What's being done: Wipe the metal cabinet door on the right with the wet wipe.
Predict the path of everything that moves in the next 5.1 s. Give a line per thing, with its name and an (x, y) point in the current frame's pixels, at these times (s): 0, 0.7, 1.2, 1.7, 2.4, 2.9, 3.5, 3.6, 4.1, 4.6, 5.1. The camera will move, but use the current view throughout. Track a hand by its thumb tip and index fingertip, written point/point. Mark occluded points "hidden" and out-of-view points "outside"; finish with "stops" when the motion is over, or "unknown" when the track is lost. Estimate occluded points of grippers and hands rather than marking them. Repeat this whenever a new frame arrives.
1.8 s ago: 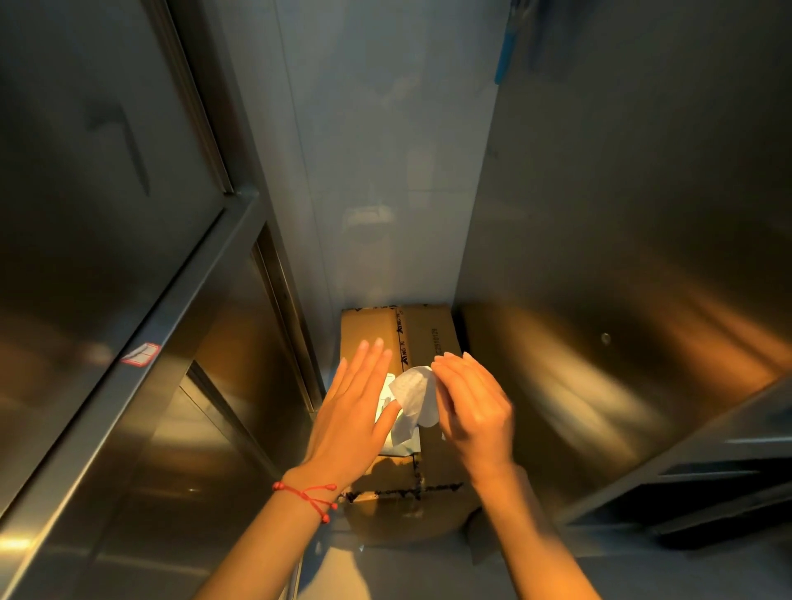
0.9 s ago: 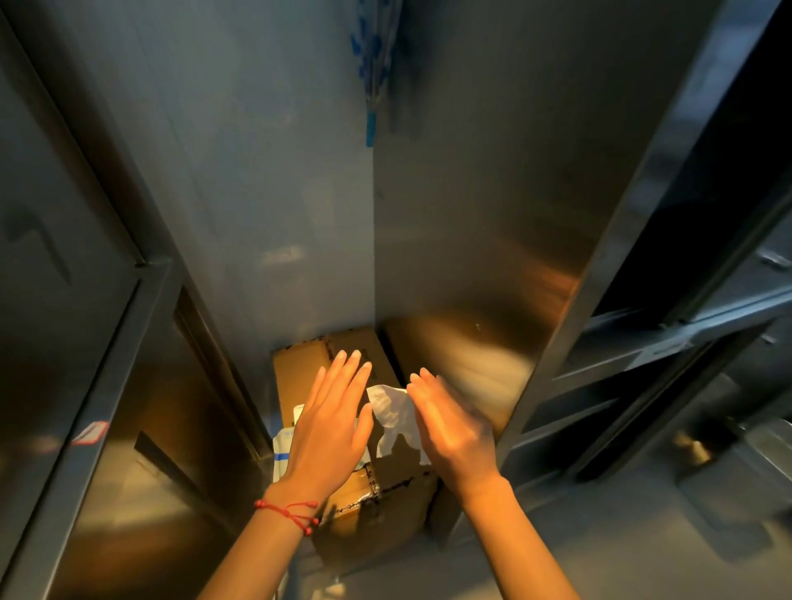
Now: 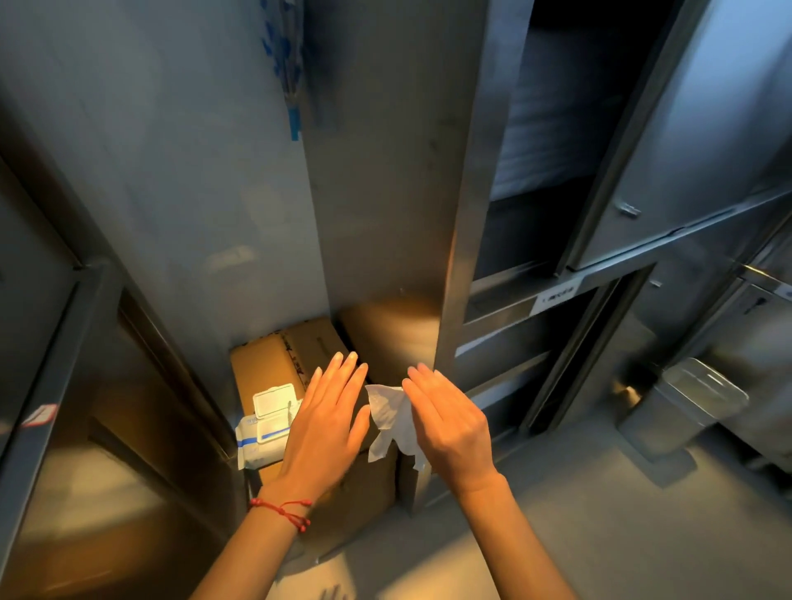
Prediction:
white wet wipe: (394, 419) (617, 501) outside outside outside outside outside outside outside outside outside
left hand: (370, 404)/(364, 362) (553, 483)/(559, 424) (766, 560)/(768, 497) outside outside outside outside outside outside outside outside
right hand: (401, 400)/(407, 377) (665, 473)/(636, 453) outside outside outside outside outside outside outside outside outside

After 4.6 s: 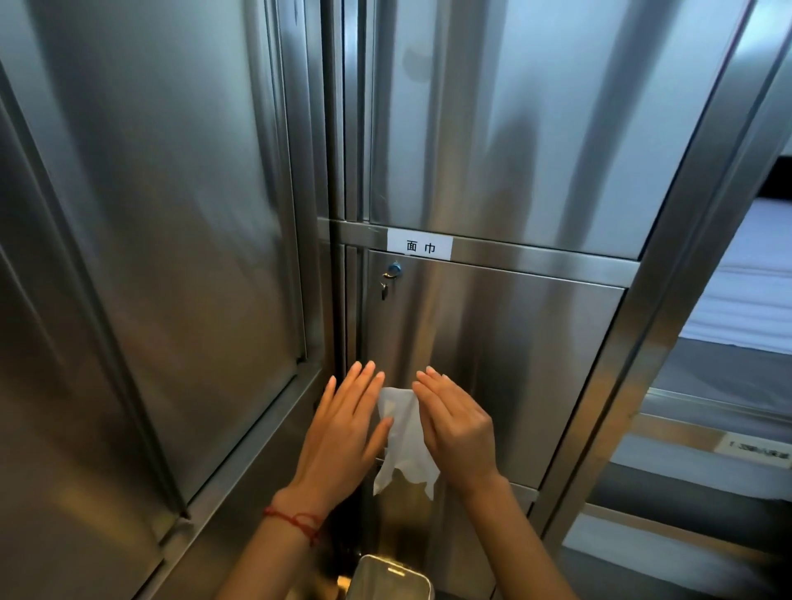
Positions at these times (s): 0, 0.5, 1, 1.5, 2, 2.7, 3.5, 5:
white wet wipe: (405, 437) (399, 385) (412, 359) (414, 345) (396, 353) (381, 349) (378, 337) (370, 278)
left hand: (399, 405)/(381, 377) (395, 354)/(375, 321) (401, 326)/(380, 301) (385, 329)/(381, 294) (394, 321)/(387, 283) (380, 308)/(386, 298) (364, 305)/(370, 289) (370, 268)/(374, 235)
right hand: (407, 415)/(415, 384) (401, 354)/(404, 330) (410, 340)/(415, 312) (409, 325)/(416, 297) (388, 320)/(393, 296) (386, 314)/(387, 294) (372, 312)/(377, 293) (409, 231)/(400, 220)

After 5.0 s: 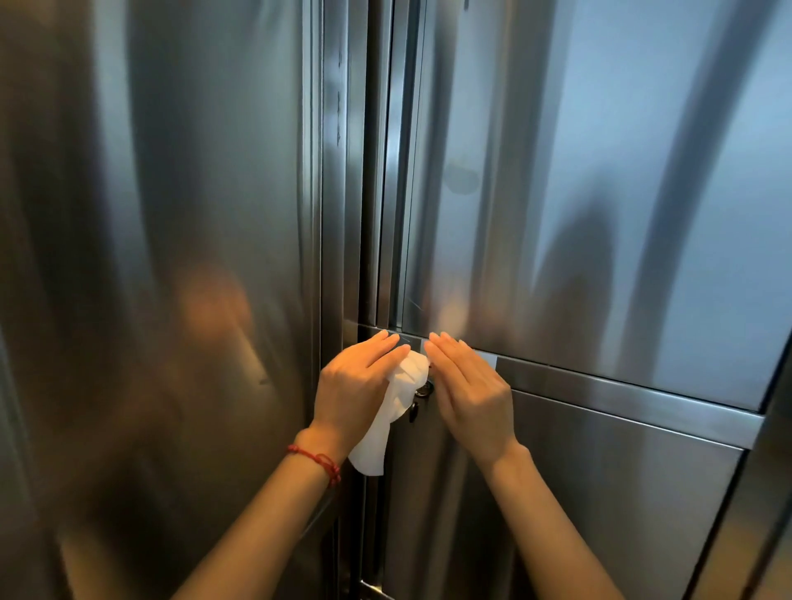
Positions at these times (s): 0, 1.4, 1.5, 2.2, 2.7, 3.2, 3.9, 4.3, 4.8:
white wet wipe: (392, 403) (401, 293) (402, 283) (406, 228) (409, 208) (407, 198) (419, 193) (429, 201) (383, 287)
left hand: (394, 389)/(400, 353) (390, 295)/(399, 251) (392, 283)/(401, 240) (391, 224)/(401, 182) (399, 184)/(407, 157) (404, 174)/(410, 157) (410, 202)/(423, 169) (421, 188)/(434, 172) (431, 202)/(446, 181)
right hand: (440, 355)/(431, 339) (446, 264)/(443, 235) (449, 252)/(446, 224) (460, 200)/(456, 182) (461, 200)/(456, 181) (461, 199)/(457, 180) (455, 190)/(454, 179) (442, 192)/(447, 169) (443, 183)/(438, 173)

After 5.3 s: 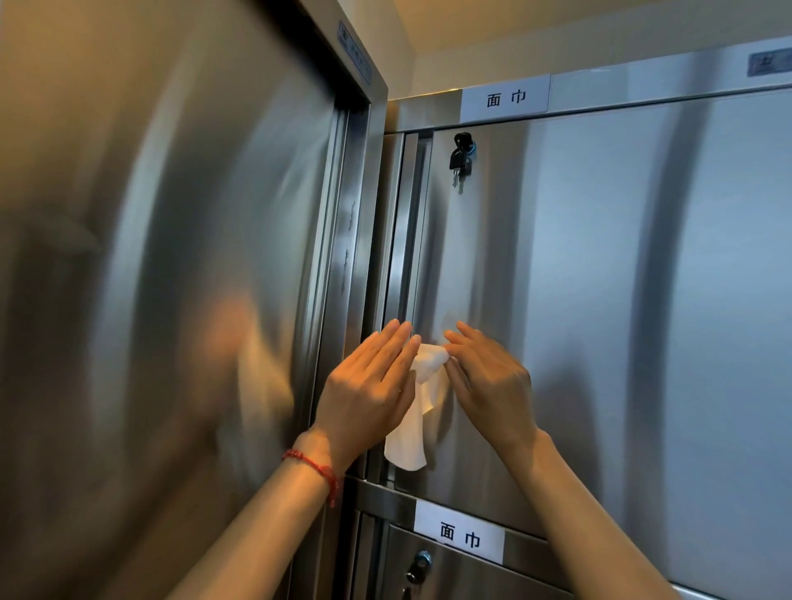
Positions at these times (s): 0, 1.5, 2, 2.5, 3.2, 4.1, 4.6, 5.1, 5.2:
white wet wipe: (417, 402) (377, 410) (384, 389) (389, 404) (404, 311) (405, 300) (405, 292) stops
left hand: (411, 361)/(413, 335) (391, 335)/(404, 316) (392, 317)/(405, 295) (396, 330)/(397, 305) (392, 340)/(399, 305) (396, 327)/(402, 295) (396, 322)/(402, 298) stops
right hand: (442, 350)/(450, 338) (456, 344)/(454, 323) (460, 346)/(454, 325) (460, 344)/(455, 325) (461, 343)/(454, 325) (461, 347)/(454, 325) stops

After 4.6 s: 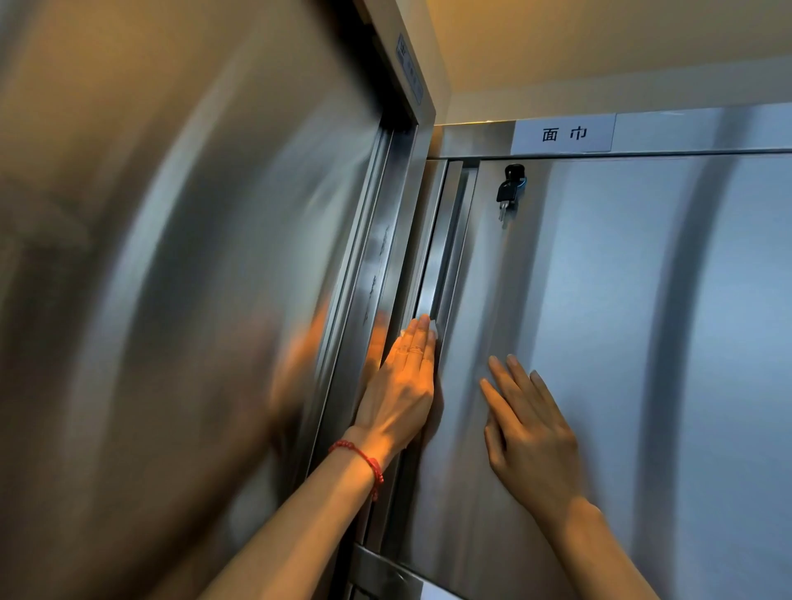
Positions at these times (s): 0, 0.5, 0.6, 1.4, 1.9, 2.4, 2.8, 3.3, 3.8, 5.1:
white wet wipe: (433, 329) (434, 326) (434, 328) (437, 315) (437, 312) (438, 309) (438, 307) (439, 302) (440, 302) (443, 287)
left hand: (420, 362)/(428, 335) (421, 358)/(426, 330) (423, 360)/(424, 332) (422, 354)/(438, 330) (425, 347)/(438, 328) (427, 335)/(436, 315) (427, 335)/(441, 308) (424, 331)/(432, 304) (426, 330)/(443, 300) (432, 314)/(449, 291)

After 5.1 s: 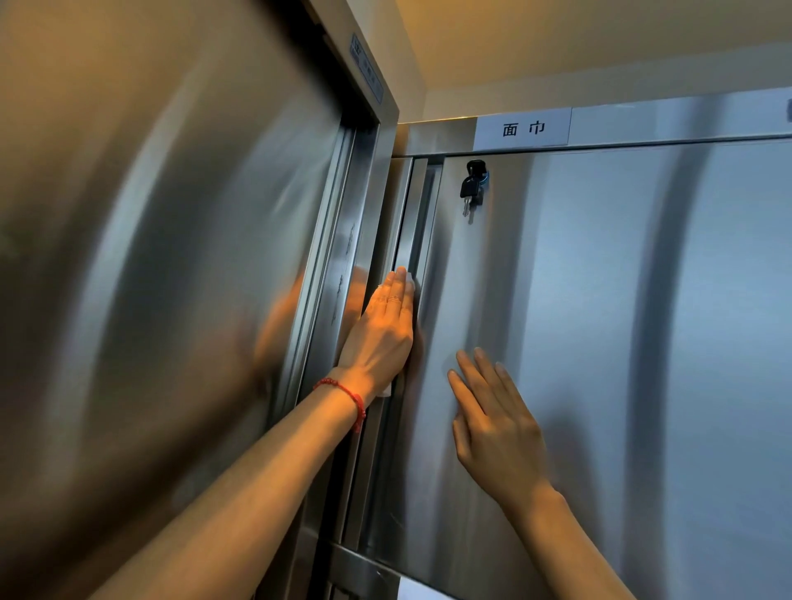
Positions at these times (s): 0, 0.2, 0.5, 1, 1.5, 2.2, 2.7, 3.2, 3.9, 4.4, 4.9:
white wet wipe: (411, 283) (411, 281) (411, 281) (408, 293) (410, 285) (412, 270) (413, 263) (412, 261) (414, 251) (415, 250) (416, 244)
left hand: (400, 311)/(418, 287) (397, 310)/(410, 287) (395, 305)/(408, 274) (390, 320)/(400, 295) (397, 314)/(416, 283) (399, 295)/(404, 257) (399, 292)/(409, 252) (397, 285)/(410, 245) (399, 275)/(409, 236) stops
right hand: (462, 400)/(457, 367) (462, 400)/(457, 367) (462, 400)/(457, 365) (460, 399)/(458, 365) (454, 381)/(450, 351) (452, 357)/(449, 328) (448, 364)/(449, 329) stops

